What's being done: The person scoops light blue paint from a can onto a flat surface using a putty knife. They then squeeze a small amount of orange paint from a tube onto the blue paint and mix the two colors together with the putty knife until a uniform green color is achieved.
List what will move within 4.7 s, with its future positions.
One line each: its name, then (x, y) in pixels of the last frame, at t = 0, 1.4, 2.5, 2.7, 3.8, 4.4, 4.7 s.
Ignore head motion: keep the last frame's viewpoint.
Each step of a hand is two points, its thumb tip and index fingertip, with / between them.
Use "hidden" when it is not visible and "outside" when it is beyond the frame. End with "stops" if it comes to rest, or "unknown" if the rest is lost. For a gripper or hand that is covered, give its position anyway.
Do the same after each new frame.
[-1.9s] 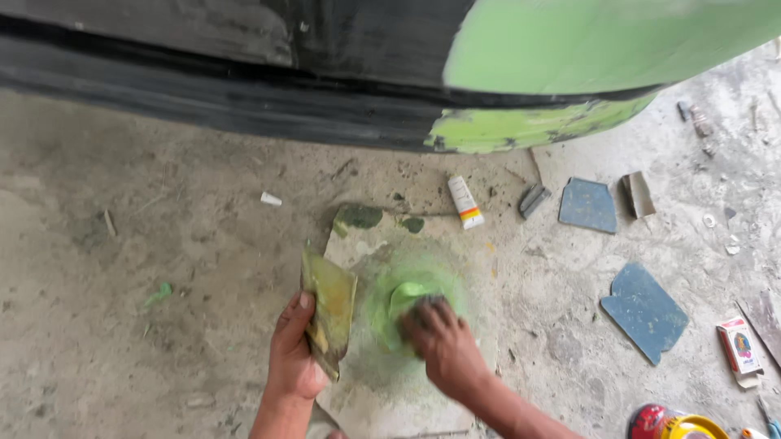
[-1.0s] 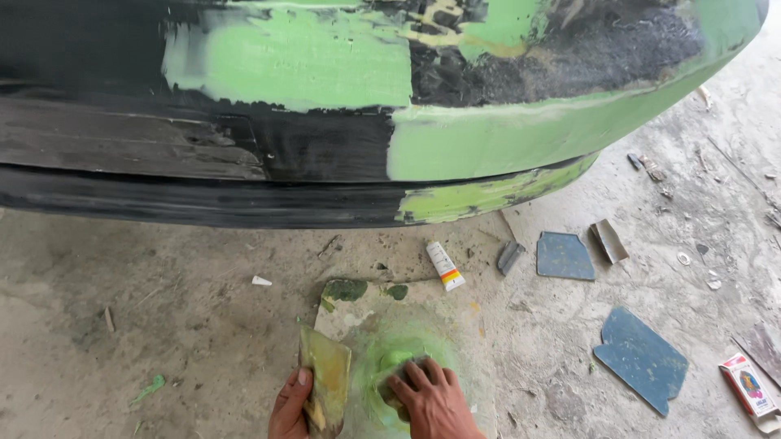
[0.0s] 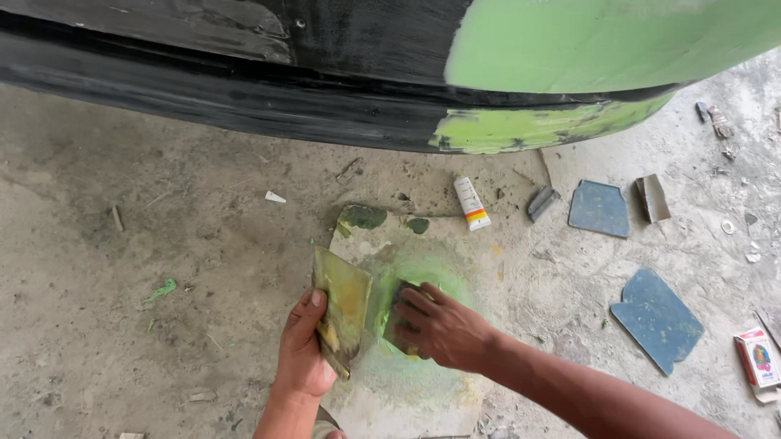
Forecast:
dark metal putty knife: (405, 317) (423, 309) (425, 328) (422, 350) (414, 319) (428, 313) (435, 313)
right hand: (418, 348)/(400, 335) (427, 345)/(407, 321) (422, 353)/(412, 335) (432, 392)/(410, 357) (409, 332)/(396, 333) (426, 346)/(415, 341) (423, 340)/(421, 333)

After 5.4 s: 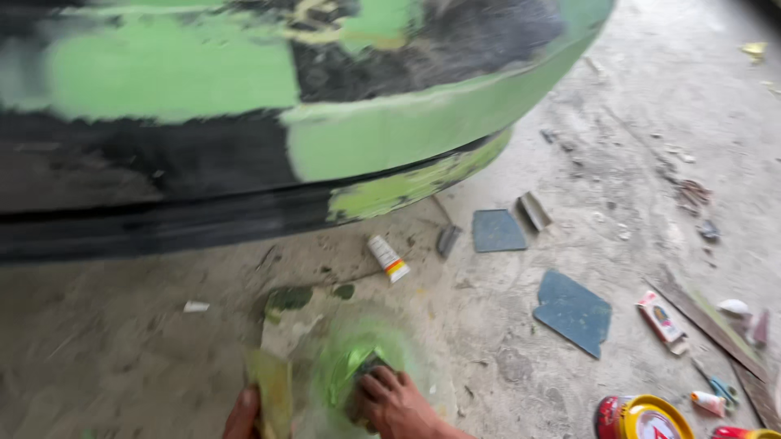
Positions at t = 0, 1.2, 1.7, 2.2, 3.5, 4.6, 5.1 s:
wide yellow-stained scraper: hidden (259, 395) (272, 393) (264, 401) (287, 398) (347, 372) (363, 368)
dark metal putty knife: (367, 379) (363, 366) (352, 381) (356, 382) (367, 401) (377, 357) (403, 315)
right hand: (364, 418)/(360, 403) (377, 385)/(371, 376) (350, 375)/(345, 377) (365, 406)/(355, 405) (369, 424)/(364, 414) (418, 369)/(380, 363) (433, 329)/(390, 321)

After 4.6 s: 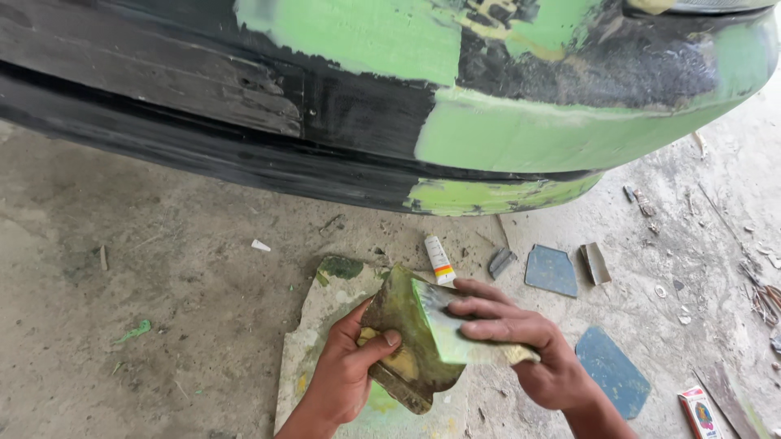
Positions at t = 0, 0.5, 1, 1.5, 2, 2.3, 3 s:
wide yellow-stained scraper: (405, 341) (426, 341) (398, 328) (396, 329) (398, 332) (392, 326) (396, 335)
dark metal putty knife: (464, 327) (485, 302) (496, 310) (486, 310) (482, 310) (485, 299) (499, 317)
left hand: (399, 341)/(400, 304) (405, 346)/(411, 311) (379, 332)/(378, 300) stops
right hand: (501, 350)/(466, 333) (511, 324)/(471, 303) (504, 338)/(486, 309) (491, 338)/(466, 311) (488, 333)/(470, 307) (492, 331)/(482, 316) (507, 344)/(501, 314)

